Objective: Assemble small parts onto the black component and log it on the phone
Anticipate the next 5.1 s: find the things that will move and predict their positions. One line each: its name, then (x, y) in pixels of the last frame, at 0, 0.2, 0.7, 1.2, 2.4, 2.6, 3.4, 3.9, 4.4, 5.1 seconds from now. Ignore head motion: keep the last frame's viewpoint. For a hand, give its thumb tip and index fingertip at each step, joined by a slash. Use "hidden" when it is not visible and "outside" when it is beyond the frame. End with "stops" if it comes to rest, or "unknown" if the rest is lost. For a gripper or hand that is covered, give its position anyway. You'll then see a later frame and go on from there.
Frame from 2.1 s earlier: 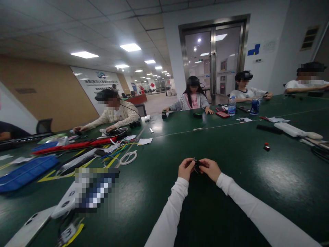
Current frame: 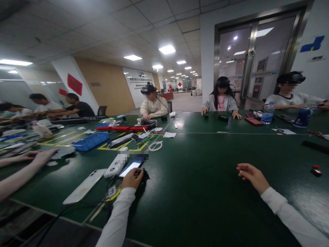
black component: (143, 176) (144, 175) (145, 175) (147, 174) (219, 168) (218, 168) (216, 167) (215, 167) (214, 167) (218, 168)
left hand: (143, 172)/(141, 171) (144, 172)/(142, 171) (145, 172)/(144, 170) (147, 173)/(147, 170) (217, 169)/(219, 163) (215, 169)/(217, 164) unknown
right hand: (241, 172)/(238, 166) (241, 172)/(238, 166) (241, 172)/(238, 167) (240, 172)/(238, 168) (221, 173)/(217, 159) (220, 175)/(217, 159) (233, 180)/(225, 169) unknown

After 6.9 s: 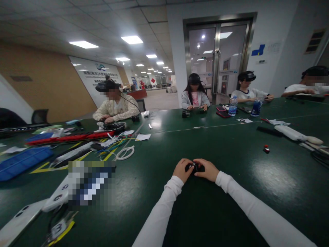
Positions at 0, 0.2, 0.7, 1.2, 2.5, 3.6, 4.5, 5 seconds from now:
black component: (195, 167) (195, 168) (195, 167) (195, 167) (194, 168) (191, 168) (125, 182) (114, 192)
small metal part: hidden hidden hidden hidden (173, 155) (183, 157) hidden hidden
left hand: (193, 167)/(194, 164) (192, 167)/(194, 164) (192, 167)/(194, 164) (192, 166)/(193, 163) (171, 156)/(174, 156) (182, 158)/(182, 157) (121, 178)/(122, 174) (109, 189)/(108, 184)
right hand: (196, 175)/(194, 161) (196, 175)/(194, 161) (196, 175)/(194, 160) (196, 175)/(194, 160) (196, 175)/(193, 161) (196, 169)/(196, 164) (215, 164)/(213, 159) (219, 165)/(217, 161)

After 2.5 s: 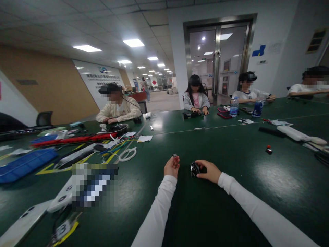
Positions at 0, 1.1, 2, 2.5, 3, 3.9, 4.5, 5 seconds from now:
black component: (196, 169) (193, 169) (128, 182) (117, 193) (117, 193) (117, 194) (117, 193) (121, 191)
small metal part: (175, 156) (185, 158) hidden hidden hidden hidden hidden hidden
left hand: (174, 157)/(176, 157) (184, 159)/(184, 158) (124, 179)/(125, 175) (113, 190)/(112, 185) (108, 191)/(106, 189) (114, 192)/(112, 190) (116, 191)/(113, 189) (121, 188)/(120, 185)
right hand: (198, 176)/(196, 162) (199, 170)/(198, 165) (217, 165)/(215, 160) (221, 166)/(219, 162) (220, 167)/(218, 163) stops

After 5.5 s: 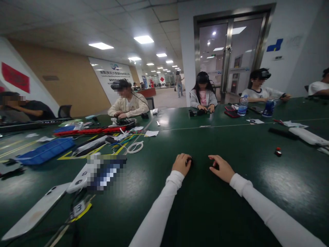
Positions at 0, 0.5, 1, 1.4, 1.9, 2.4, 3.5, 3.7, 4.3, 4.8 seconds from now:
black component: (189, 163) (205, 161) (205, 162) (206, 162) (206, 162) (206, 162) (203, 161) (196, 161) (119, 179) (126, 177)
left hand: (189, 162)/(191, 159) (203, 163)/(206, 157) (203, 163)/(205, 158) (203, 163)/(204, 159) (203, 164)/(204, 159) (201, 161)/(201, 157) (202, 160)/(202, 157) (196, 159)/(196, 157) (116, 174)/(113, 172) (122, 172)/(120, 169)
right hand: (212, 168)/(209, 157) (205, 168)/(203, 151) (206, 171)/(203, 152) (207, 171)/(203, 153) (207, 171)/(203, 153) (207, 171)/(203, 154) (215, 155)/(213, 146) (218, 154)/(217, 146) (229, 157)/(227, 150) (229, 157)/(226, 151)

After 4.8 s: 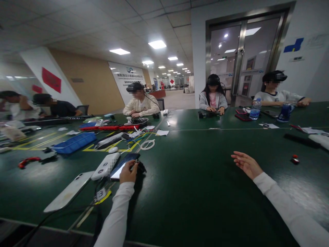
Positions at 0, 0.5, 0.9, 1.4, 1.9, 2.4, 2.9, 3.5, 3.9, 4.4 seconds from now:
black component: (140, 169) (141, 169) (141, 168) (141, 168) (142, 168) (142, 167) (186, 161) (217, 165) stops
left hand: (137, 164)/(135, 161) (139, 166)/(136, 163) (140, 165)/(137, 163) (139, 165)/(137, 164) (140, 166)/(138, 163) (142, 166)/(141, 163) (187, 163)/(188, 158) (215, 168)/(215, 162) stops
right hand: (239, 158)/(236, 152) (239, 159)/(236, 153) (239, 159)/(236, 154) (239, 159)/(235, 153) (238, 159)/(235, 153) (238, 158)/(235, 153) (228, 164)/(225, 156) (219, 175)/(215, 156) (221, 176)/(215, 157) (222, 176)/(216, 156)

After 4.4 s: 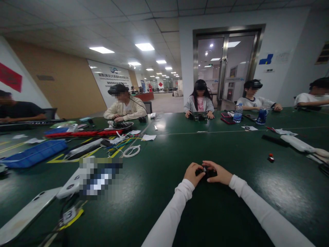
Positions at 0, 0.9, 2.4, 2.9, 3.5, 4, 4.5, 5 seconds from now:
black component: (205, 172) (205, 172) (204, 174) (204, 172) (166, 165) (122, 175) stops
small metal part: hidden hidden (193, 159) (205, 169) hidden hidden hidden hidden
left hand: (204, 174)/(204, 169) (203, 173)/(204, 169) (193, 162)/(192, 159) (204, 172)/(204, 169) (164, 162)/(163, 160) (119, 173)/(116, 172) (118, 174)/(115, 174) (119, 174)/(115, 175)
right hand: (209, 181)/(204, 162) (209, 181)/(203, 162) (211, 180)/(204, 161) (214, 169)/(210, 157) (219, 164)/(217, 155) stops

